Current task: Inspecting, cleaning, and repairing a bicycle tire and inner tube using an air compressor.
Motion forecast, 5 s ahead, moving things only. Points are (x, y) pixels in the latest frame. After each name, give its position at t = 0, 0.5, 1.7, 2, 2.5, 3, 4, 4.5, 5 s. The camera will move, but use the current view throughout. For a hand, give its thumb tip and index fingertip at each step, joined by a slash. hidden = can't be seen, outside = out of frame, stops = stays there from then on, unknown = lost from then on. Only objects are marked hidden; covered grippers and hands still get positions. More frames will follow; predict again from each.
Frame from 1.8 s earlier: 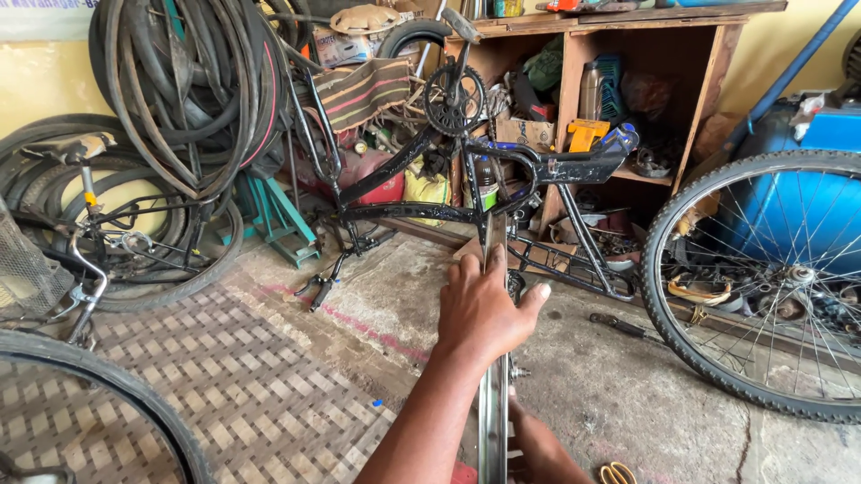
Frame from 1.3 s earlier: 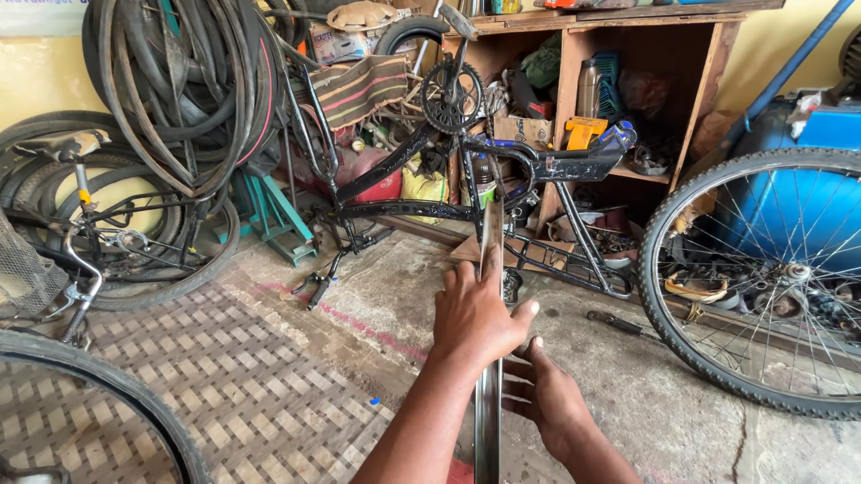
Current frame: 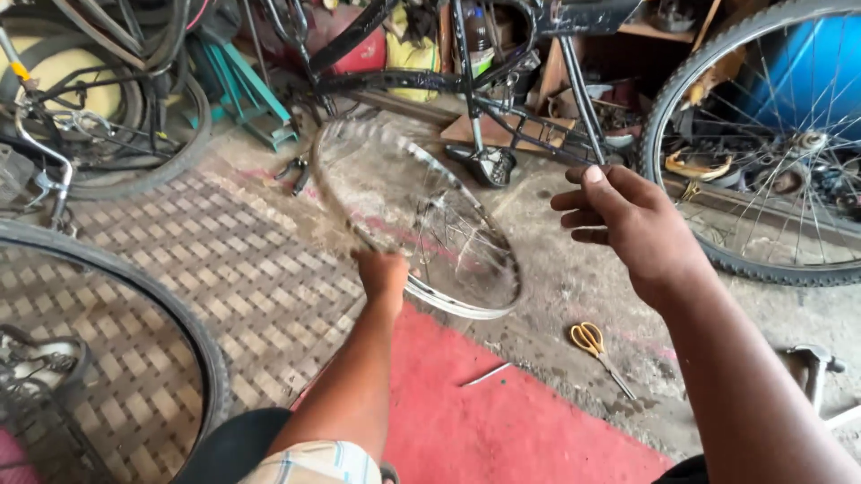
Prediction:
silver spoked bicycle wheel rim: (420, 218) (479, 273) (521, 294) stops
knobby black bicycle tire: (81, 370) (81, 370) outside outside hidden (580, 171) (675, 136) (636, 139) (634, 212)
left hand: (411, 250)/(388, 247) (464, 325)/(465, 336) outside (11, 293)/outside (179, 99)/(97, 68) (418, 123)/(373, 100) (411, 125)/(434, 121) (422, 152)/(454, 158) (456, 171)/(485, 201)
right hand: (594, 175)/(569, 183) (513, 222)/(509, 217) (379, 300)/(380, 290) (379, 297)/(379, 288) (424, 288)/(423, 272) (497, 214)/(482, 205) (446, 181)/(429, 176) (466, 193)/(459, 178) (679, 14)/(653, 15)

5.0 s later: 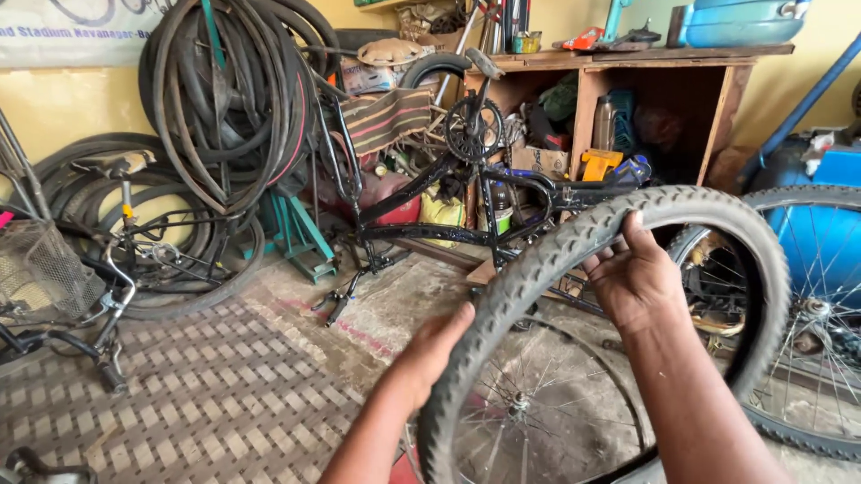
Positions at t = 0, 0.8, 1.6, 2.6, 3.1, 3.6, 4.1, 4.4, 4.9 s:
knobby black bicycle tire: (603, 356) (620, 356) (585, 379) (589, 375) (594, 373) (586, 375) (581, 379) (573, 376) (576, 375)
left hand: (469, 306)/(493, 331) (459, 285)/(466, 304) (440, 287)/(455, 307) (440, 283)/(455, 304) (449, 285)/(446, 316) (425, 297)/(437, 341) (435, 288)/(440, 320) (439, 288)/(436, 323) (447, 285)/(450, 314)
right hand: (634, 210)/(617, 207) (447, 347)/(445, 340) (486, 311)/(469, 311) (551, 264)/(533, 269) (390, 424)/(388, 412) (559, 260)/(553, 256) (389, 406)/(382, 391) (419, 365)/(408, 363) (481, 312)/(453, 311)

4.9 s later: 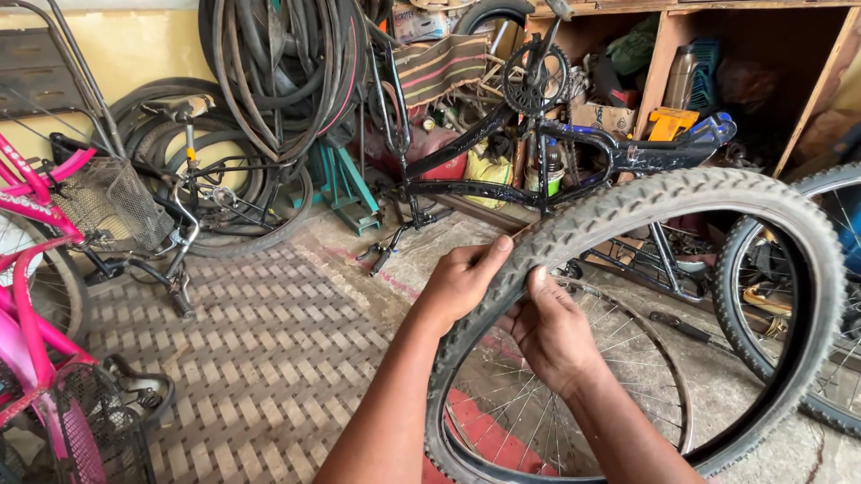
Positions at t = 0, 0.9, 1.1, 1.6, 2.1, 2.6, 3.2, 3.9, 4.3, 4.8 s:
knobby black bicycle tire: (635, 339) (623, 266) (584, 303) (590, 407) (578, 397) (586, 402) (571, 393) (578, 417) stops
left hand: (506, 242)/(504, 272) (443, 305)/(468, 312) (443, 325)/(467, 340) (483, 423)/(470, 429) (470, 405)/(460, 407) (472, 418)/(468, 418) (463, 432)/(443, 451) (447, 443)/(436, 451) (453, 438)/(454, 462) (462, 462)/(453, 467)
right hand: (538, 271)/(508, 269) (470, 308)/(483, 286) (466, 364)/(478, 335) (478, 463)/(489, 450) outside/(504, 446) outside/(506, 445) outside (525, 401)/(511, 364) (516, 407)/(506, 376) (519, 415)/(507, 382)

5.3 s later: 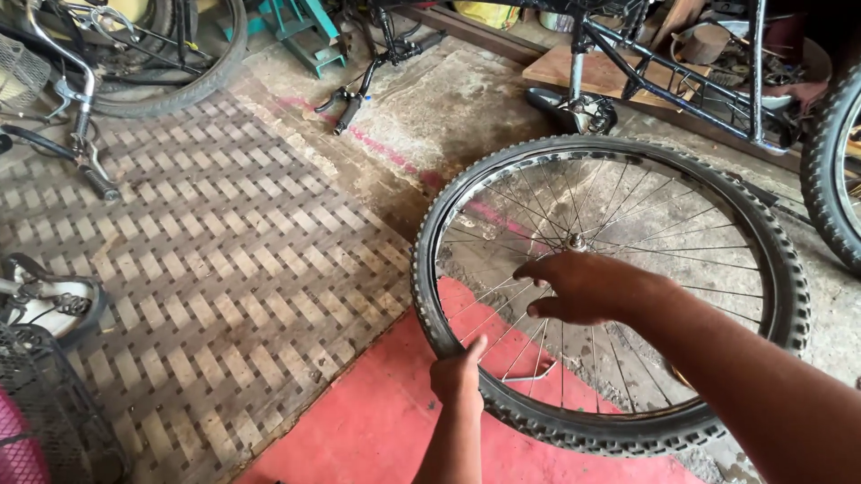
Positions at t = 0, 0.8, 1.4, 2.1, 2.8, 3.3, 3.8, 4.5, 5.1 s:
silver spoked bicycle wheel rim: (592, 276) (598, 279) (606, 284) (610, 285) (579, 273) (593, 276) (593, 282) (603, 280) (599, 308)
knobby black bicycle tire: (609, 293) (604, 296) (614, 304) (615, 304) (599, 296) (605, 300) (611, 304) (617, 311) (596, 323)
left hand: (477, 336)/(467, 352) (464, 325)/(449, 340) (456, 341)/(457, 358) (466, 338)/(458, 342) (457, 334)/(447, 345) (461, 339)/(455, 342) (454, 334)/(448, 346) (452, 330)/(457, 340) (429, 311)/(406, 320)
right hand: (529, 312)/(516, 271) (524, 328)/(510, 289) (511, 340)/(503, 308) (474, 388)/(472, 372) (474, 396)/(480, 371) (469, 385)/(474, 377) (462, 373)/(470, 350) (465, 366)/(470, 343) (501, 316)/(503, 283)

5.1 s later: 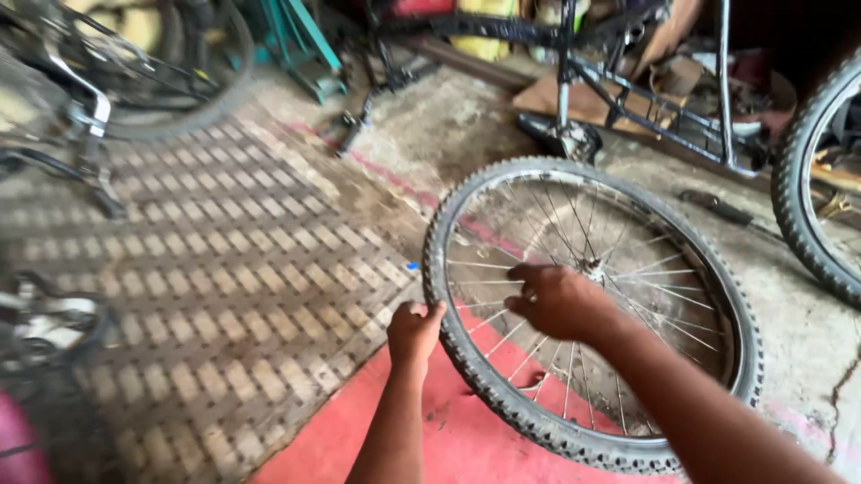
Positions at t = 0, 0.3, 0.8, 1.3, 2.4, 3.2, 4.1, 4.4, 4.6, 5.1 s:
silver spoked bicycle wheel rim: (592, 296) (632, 280) stops
knobby black bicycle tire: (592, 312) (658, 302) stops
flat black inner tube: outside outside outside (190, 365) (446, 274) hidden (470, 161) (475, 164) (476, 168) (476, 175)
left hand: (443, 300)/(421, 309) (399, 307)/(380, 314) (325, 468)/(309, 468) (194, 130)/(183, 130) unknown
right hand: (508, 304)/(510, 276) (528, 230)/(521, 194) (330, 368)/(325, 303) (331, 321)/(323, 250) (528, 107)/(454, 135) unknown

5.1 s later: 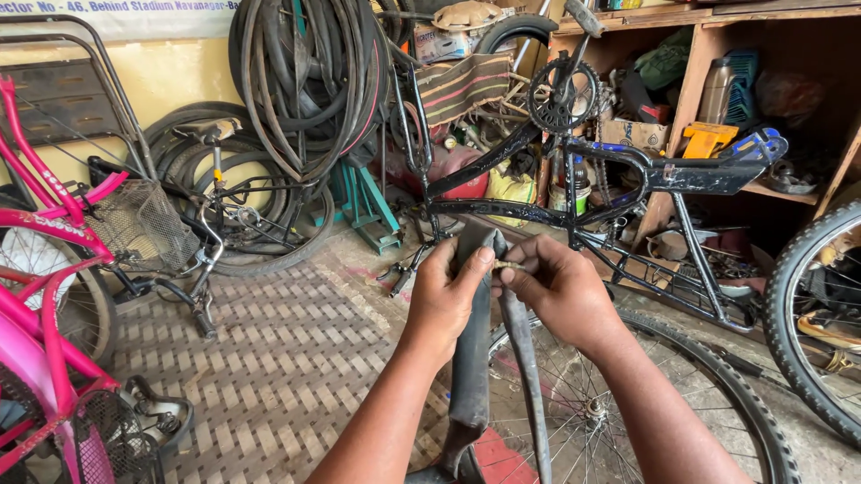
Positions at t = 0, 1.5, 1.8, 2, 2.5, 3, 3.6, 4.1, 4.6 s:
flat black inner tube: (480, 336) (630, 292) (653, 372) (657, 402) (606, 367) (636, 226) outside hidden hidden
left hand: (487, 247)/(490, 249) (694, 273)/(668, 250) (666, 255)/(671, 258) (648, 287)/(649, 295) (615, 295)/(615, 304) (662, 201)/(659, 212) outside unknown
right hand: (504, 276)/(509, 263) (770, 159)/(748, 158) (694, 248)/(682, 239) (661, 313)/(667, 322) (611, 305)/(615, 306) (682, 211)/(691, 220) outside unknown

